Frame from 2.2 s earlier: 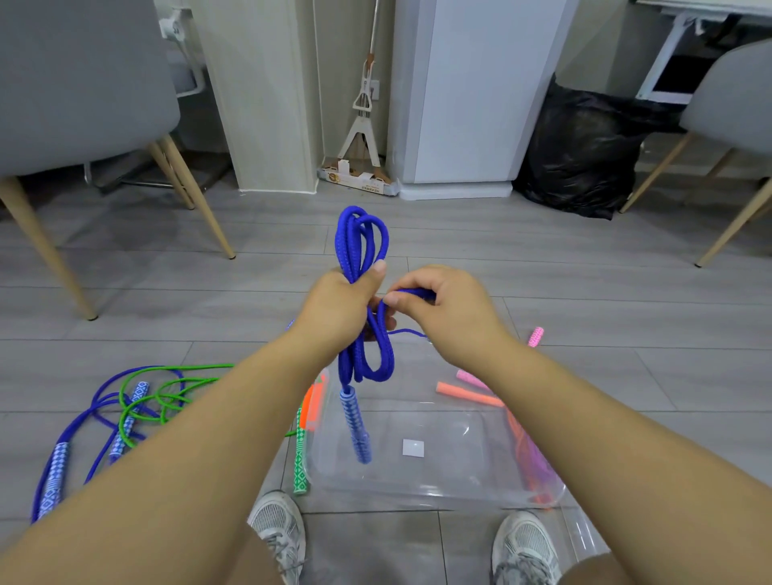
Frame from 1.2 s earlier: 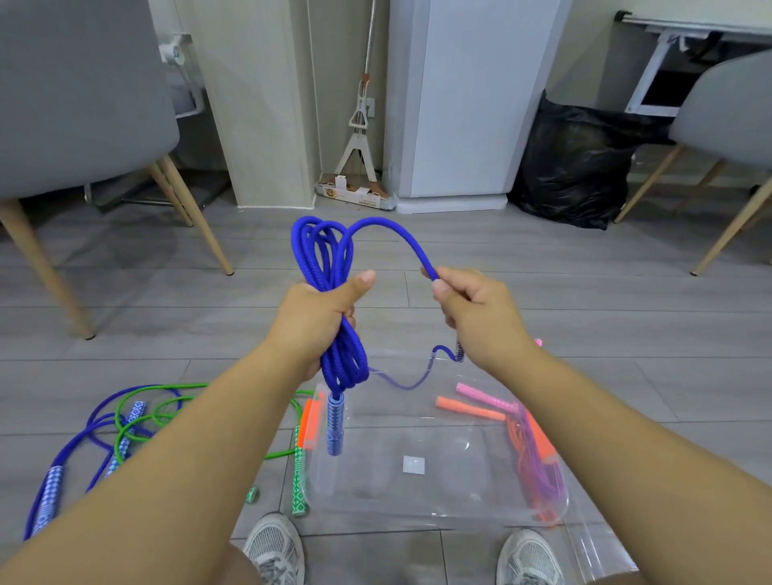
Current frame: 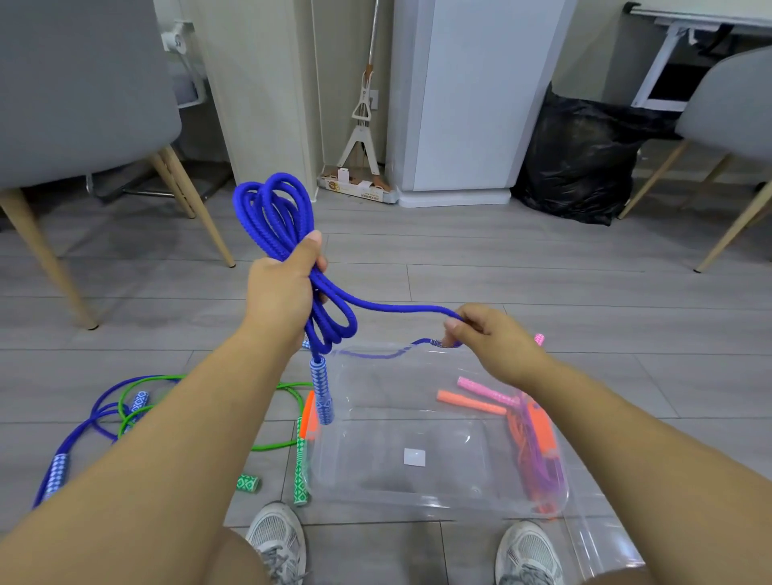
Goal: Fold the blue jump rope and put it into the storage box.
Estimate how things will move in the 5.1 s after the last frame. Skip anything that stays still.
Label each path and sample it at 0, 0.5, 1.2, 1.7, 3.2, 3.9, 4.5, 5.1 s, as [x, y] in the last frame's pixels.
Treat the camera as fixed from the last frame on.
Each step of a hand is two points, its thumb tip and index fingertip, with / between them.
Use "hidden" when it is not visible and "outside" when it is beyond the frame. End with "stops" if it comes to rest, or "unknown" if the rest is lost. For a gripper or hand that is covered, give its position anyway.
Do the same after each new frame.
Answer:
blue jump rope: [302, 256] [324, 271] [374, 301] [331, 271] [359, 271] [343, 260] [340, 262] [349, 283]
left hand: [314, 232]/[319, 262] [354, 257]/[342, 275] [395, 285]/[398, 303] [364, 260]/[350, 285] [382, 266]/[383, 273] [364, 237]/[366, 260] [356, 249]/[365, 268] [373, 278]/[356, 296]
right hand: [445, 320]/[448, 339] [436, 308]/[426, 314] [382, 318]/[413, 293] [449, 306]/[445, 315] [394, 301]/[399, 327] [432, 311]/[434, 318] [454, 289]/[446, 288] [431, 259]/[417, 260]

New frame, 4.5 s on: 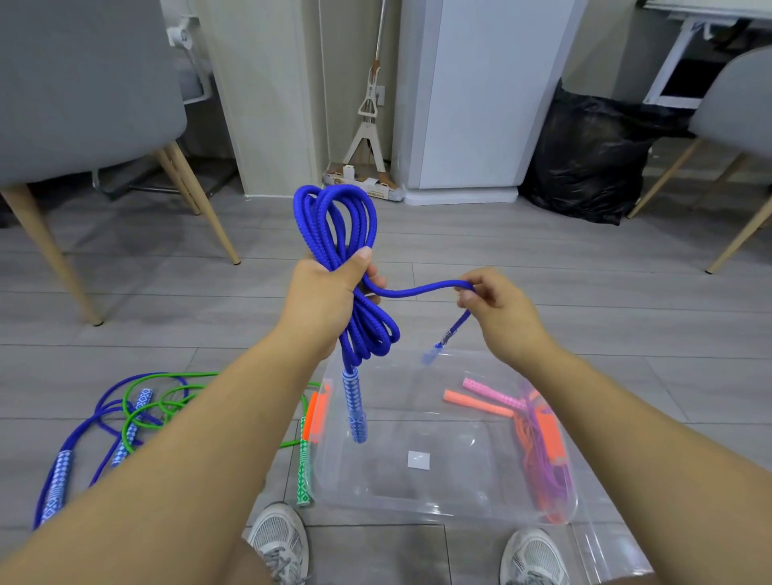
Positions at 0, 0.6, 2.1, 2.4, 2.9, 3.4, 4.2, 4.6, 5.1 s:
blue jump rope: [346, 263] [355, 285] [363, 287] [391, 314] [412, 344] [366, 270] [404, 338] [357, 267] [401, 332]
left hand: [363, 249]/[371, 269] [379, 279]/[362, 298] [382, 281]/[354, 299] [401, 336]/[381, 328] [416, 370]/[407, 342] [382, 280]/[375, 282] [403, 358]/[397, 344] [392, 263]/[369, 245] [425, 355]/[395, 337]
right hand: [463, 291]/[454, 290] [440, 261]/[425, 262] [428, 292]/[421, 313] [420, 280]/[413, 298] [414, 283]/[421, 288] [404, 312]/[401, 333] [403, 295]/[424, 295] [407, 315]/[399, 336] [413, 293]/[409, 305]

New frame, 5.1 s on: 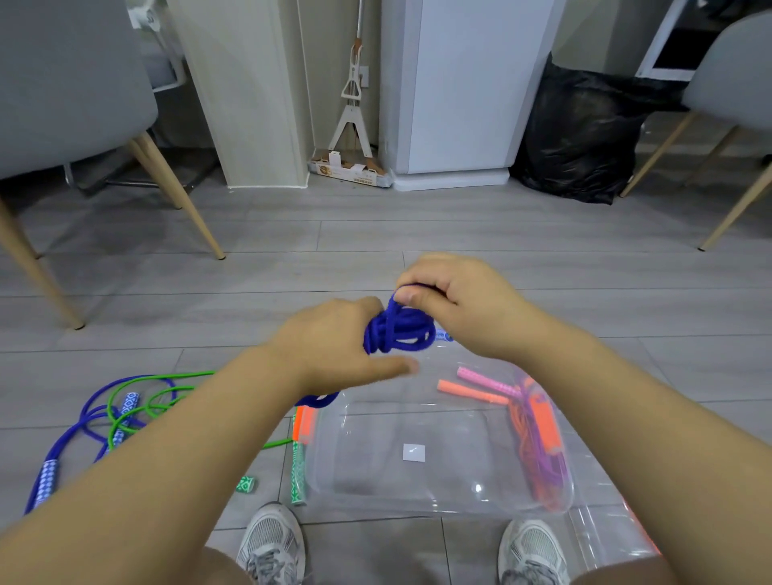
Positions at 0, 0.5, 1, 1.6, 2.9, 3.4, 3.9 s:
blue jump rope: [384, 332] [368, 292] [383, 318] [373, 293] [390, 290] [393, 287] [382, 274]
left hand: [411, 355]/[378, 337] [402, 301]/[378, 287] [389, 323]/[385, 316] [390, 268]/[375, 291] [422, 311]/[410, 269] [426, 309]/[414, 263] [401, 295]/[398, 251]
right hand: [394, 290]/[391, 303] [410, 295]/[411, 328] [397, 293]/[396, 306] [410, 283]/[407, 308] [402, 253]/[394, 272] [406, 244]/[397, 266] [404, 249]/[400, 261]

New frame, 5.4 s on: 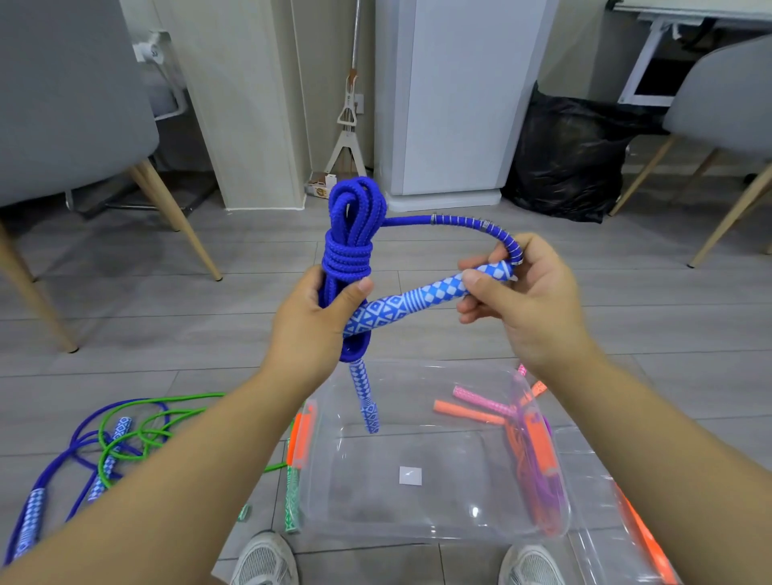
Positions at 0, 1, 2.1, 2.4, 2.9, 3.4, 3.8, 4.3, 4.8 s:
blue jump rope: [347, 263] [393, 312] [439, 346] [462, 353] [475, 353] [482, 350] [518, 288] [533, 280] [539, 428]
left hand: [364, 277]/[360, 283] [408, 332]/[387, 323] [366, 355]/[359, 365] [357, 363]/[338, 385] [369, 373]/[354, 395] [362, 367]/[361, 384] [426, 340]/[434, 332] [453, 331]/[451, 337] [455, 361]/[453, 364]
right hand: [465, 277]/[494, 265] [423, 271]/[416, 262] [511, 346]/[489, 336] [547, 354]/[524, 343] [568, 358]/[543, 345] [568, 353]/[549, 348] [610, 275]/[594, 272] [581, 274]/[574, 283] [568, 419]/[571, 422]

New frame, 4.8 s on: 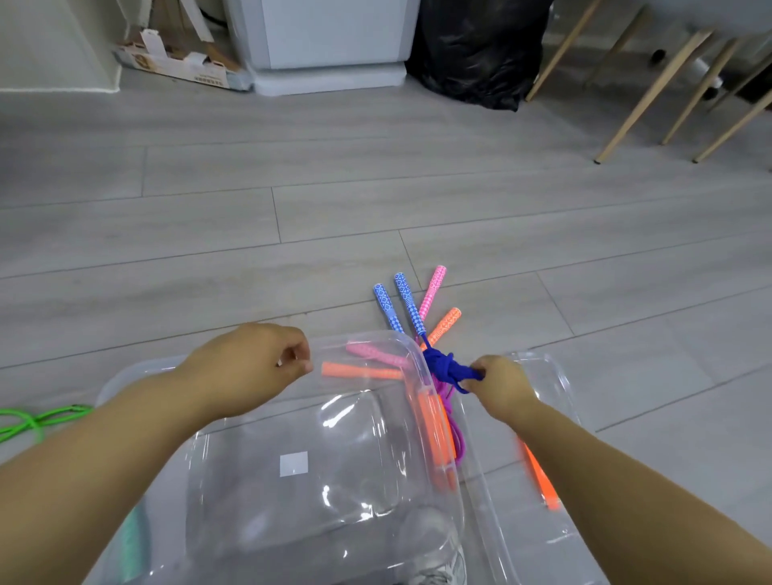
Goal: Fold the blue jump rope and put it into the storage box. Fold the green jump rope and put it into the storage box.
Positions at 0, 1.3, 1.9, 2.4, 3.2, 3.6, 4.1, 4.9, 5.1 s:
blue jump rope: [443, 365] [422, 308] stops
green jump rope: [36, 421] [36, 421] [36, 421] outside outside outside outside outside outside
left hand: [312, 359]/[309, 363] outside [30, 535]/[29, 532] [107, 419]/[98, 413] outside outside unknown
right hand: [468, 383]/[471, 385] outside/[22, 542] outside/[8, 432] [68, 377]/[89, 361] [10, 437]/[41, 404] outside outside unknown

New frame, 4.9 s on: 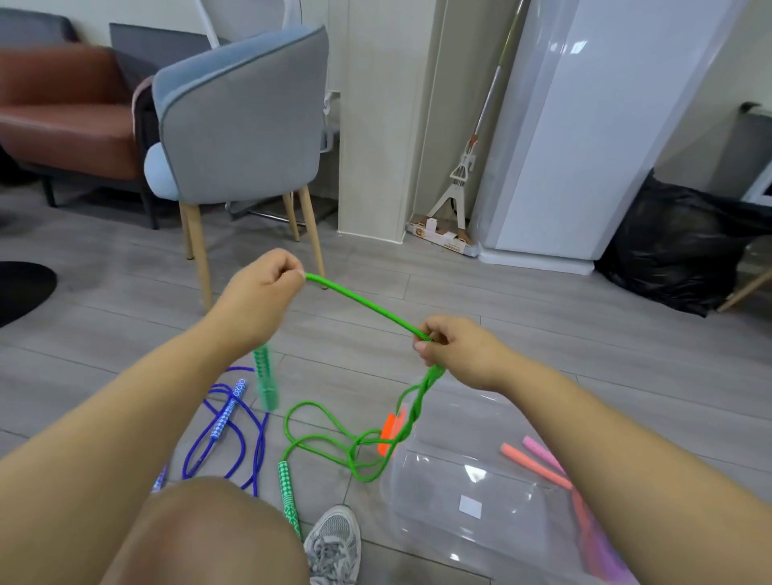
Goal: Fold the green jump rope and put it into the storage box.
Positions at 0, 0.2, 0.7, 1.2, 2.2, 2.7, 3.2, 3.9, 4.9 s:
green jump rope: [392, 422] [389, 412] [390, 378] [412, 383] [410, 385] [466, 391] [418, 341] [411, 404] [389, 468]
left hand: [303, 273]/[308, 283] [294, 281]/[314, 276] [343, 236]/[343, 223] [320, 203]/[327, 217] [386, 274]/[385, 271] [300, 227]/[295, 223] [417, 262]/[404, 230] [376, 251]/[381, 263] [392, 411]/[425, 381]
right hand: [413, 344]/[416, 352] [407, 288]/[392, 290] [372, 224]/[377, 186] [405, 258]/[410, 240] [390, 262]/[411, 234] [489, 302]/[487, 308] [430, 188]/[421, 195] [424, 260]/[424, 270] [465, 263]/[460, 252]

